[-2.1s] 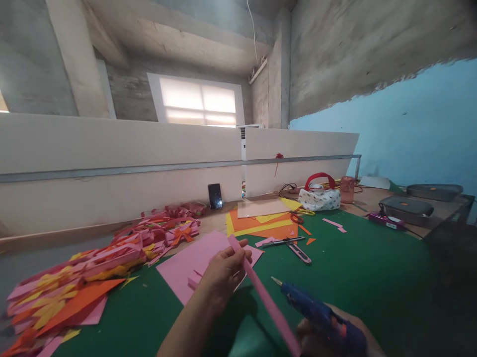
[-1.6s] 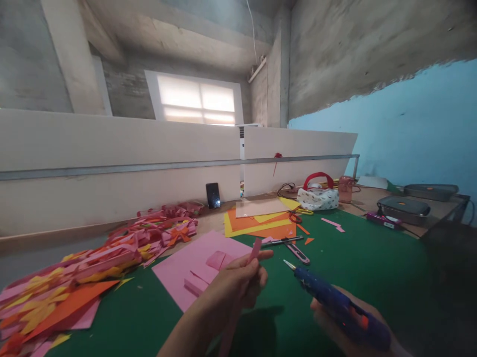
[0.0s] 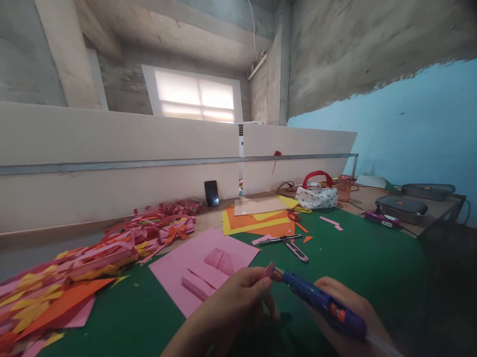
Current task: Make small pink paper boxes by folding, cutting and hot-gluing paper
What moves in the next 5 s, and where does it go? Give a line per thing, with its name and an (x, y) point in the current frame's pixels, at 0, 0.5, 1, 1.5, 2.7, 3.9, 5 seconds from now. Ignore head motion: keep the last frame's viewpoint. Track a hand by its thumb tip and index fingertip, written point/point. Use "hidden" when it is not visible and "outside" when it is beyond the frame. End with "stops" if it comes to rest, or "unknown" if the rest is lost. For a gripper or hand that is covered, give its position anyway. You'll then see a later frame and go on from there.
blue hot glue gun: (322, 302) (323, 306) (325, 309) (322, 305) (348, 244) stops
narrow pink paper strip: (268, 273) (269, 276) (270, 275) (272, 276) (257, 259) (273, 256) (242, 224)
folded pink paper box: (208, 274) (208, 274) (208, 274) (208, 274) (214, 282) (217, 237) (219, 238)
left hand: (276, 271)/(282, 289) (277, 273)/(283, 295) (277, 273)/(283, 296) (276, 275)/(281, 301) (221, 253)/(209, 237) (205, 229)/(196, 237) (199, 227)/(197, 230)
right hand: (309, 301)/(315, 314) (310, 302)/(315, 317) (314, 307)/(317, 321) (314, 306)/(321, 319) (233, 227)/(232, 231) (247, 212)/(250, 219) (240, 224)/(240, 225)

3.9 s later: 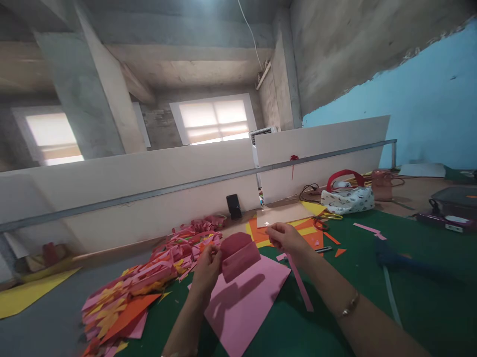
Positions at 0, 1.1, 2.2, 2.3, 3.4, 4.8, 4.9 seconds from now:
narrow pink paper strip: (297, 277) (260, 243) (260, 240) (260, 239) hidden hidden hidden
folded pink paper box: (238, 255) (237, 260) (241, 258) (242, 259) (248, 267) (232, 250) (235, 253)
left hand: (226, 248)/(221, 255) (220, 248)/(219, 250) (224, 253)/(224, 254) (226, 253)/(227, 256) (247, 256)/(249, 257) (247, 261)/(242, 257) (247, 263)/(245, 261)
right hand: (264, 228)/(269, 235) (258, 244)/(258, 244) (257, 247)/(263, 245) (258, 249)/(261, 242) (261, 261)/(264, 264) (251, 262)/(244, 233) (250, 262)/(241, 233)

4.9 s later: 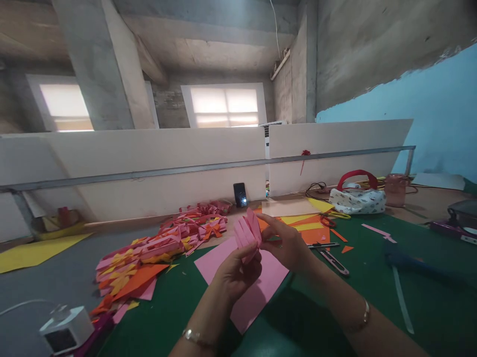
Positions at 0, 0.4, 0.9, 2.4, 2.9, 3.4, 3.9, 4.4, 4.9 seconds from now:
folded pink paper box: (248, 233) (261, 238) (264, 246) (259, 240) (259, 240) (261, 243) (256, 229) (266, 236) (269, 242)
left hand: (258, 245)/(255, 243) (264, 247)/(264, 249) (268, 246)/(268, 243) (248, 235)/(248, 234) (249, 236)/(250, 235) (248, 236)/(251, 231) (264, 245)/(264, 235) (265, 244)/(266, 235) (261, 244)/(261, 235)
right hand: (262, 244)/(256, 216) (262, 243)/(264, 248) (266, 238)/(260, 225) (279, 237)/(275, 238) (280, 238)/(277, 238) (280, 237)/(282, 238) (264, 236)/(267, 241) (259, 241)/(258, 241) (261, 241)/(260, 241)

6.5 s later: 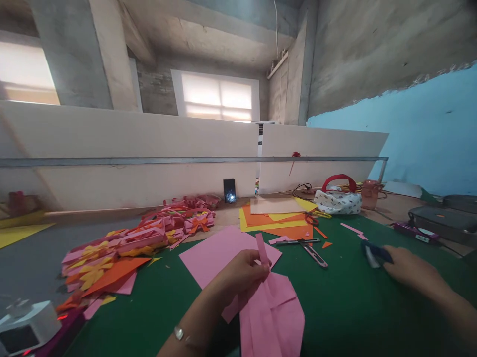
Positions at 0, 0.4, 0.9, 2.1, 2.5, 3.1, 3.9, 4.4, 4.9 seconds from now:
blue hot glue gun: (377, 254) (338, 270) (324, 274) (331, 276) (361, 260) (363, 253) stops
narrow pink paper strip: (264, 258) (273, 272) (274, 277) (276, 275) (273, 268) (274, 261) (273, 289) (273, 293) hidden
folded pink paper box: (271, 317) (266, 326) (265, 331) (265, 329) (268, 325) (277, 318) (266, 326) (264, 329) (263, 328)
left hand: (272, 271)/(273, 271) (275, 295)/(281, 273) (273, 295)/(285, 261) (275, 296)/(287, 263) (273, 288)/(282, 271) (275, 279)/(276, 283) (275, 284)/(284, 286) (274, 282)/(282, 284) (280, 282)/(285, 281)
right hand: (383, 259)/(380, 257) (341, 289)/(331, 281) (323, 295)/(316, 286) (329, 295)/(320, 274) (360, 275)/(352, 263) (271, 251)/(274, 251) (277, 282)/(272, 296) (278, 287)/(271, 298) (282, 296)/(277, 305)

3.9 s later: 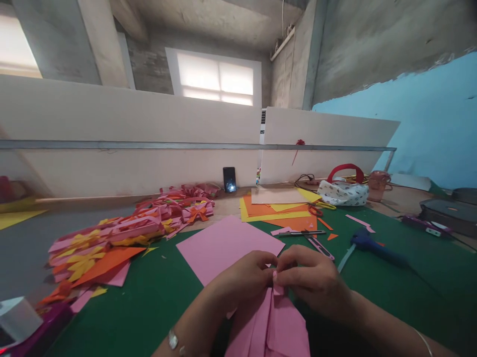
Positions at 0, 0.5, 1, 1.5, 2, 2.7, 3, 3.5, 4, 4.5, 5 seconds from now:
narrow pink paper strip: (277, 285) (277, 289) hidden hidden hidden (273, 267) (275, 261) (274, 239) (250, 218) (267, 222) (268, 220)
folded pink paper box: (270, 325) (267, 328) (266, 327) (265, 329) (260, 332) (280, 313) (276, 306) (287, 286) (276, 245) (286, 244) (286, 248)
left hand: (278, 278)/(288, 280) (278, 277)/(286, 277) (285, 277)/(290, 275) (290, 284)/(295, 277) (287, 293)/(298, 289) (274, 255)/(281, 250) (258, 241)/(266, 237) (279, 236)/(268, 227) (256, 219)/(245, 210) (264, 229)/(254, 217) (283, 256)/(269, 223)
right hand: (283, 279)/(277, 293) (283, 284)/(276, 295) (288, 293)/(282, 303) (282, 301)/(283, 310) (280, 319)/(289, 331) (302, 266)/(286, 259) (283, 266)/(280, 271) (290, 249)/(290, 261) (291, 249)/(288, 233) (303, 243)/(293, 228) (304, 248)/(297, 227)

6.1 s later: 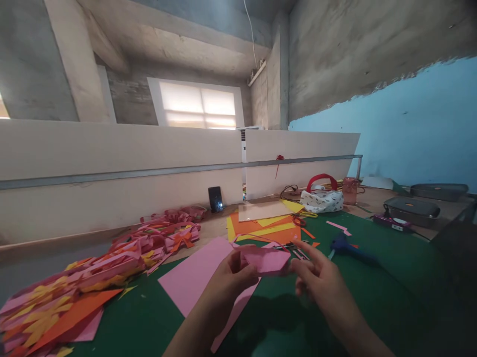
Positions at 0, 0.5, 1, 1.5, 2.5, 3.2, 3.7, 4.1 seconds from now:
narrow pink paper strip: (261, 246) (260, 240) (264, 234) (252, 232) (263, 236) (267, 236) stops
folded pink paper box: (265, 261) (266, 262) (268, 259) (258, 261) (266, 273) (268, 274) stops
left hand: (263, 263)/(259, 250) (261, 255)/(265, 254) (267, 260)/(267, 261) (261, 254)/(260, 269) (268, 277)/(263, 253) (273, 280)/(267, 257) (271, 284)/(268, 255) (273, 282)/(271, 252)
right hand: (294, 257)/(295, 242) (284, 259)/(284, 245) (284, 259)/(286, 246) (261, 271)/(256, 249) (267, 255)/(257, 245) (274, 257)/(273, 260) (278, 270)/(262, 261) (279, 269)/(276, 259)

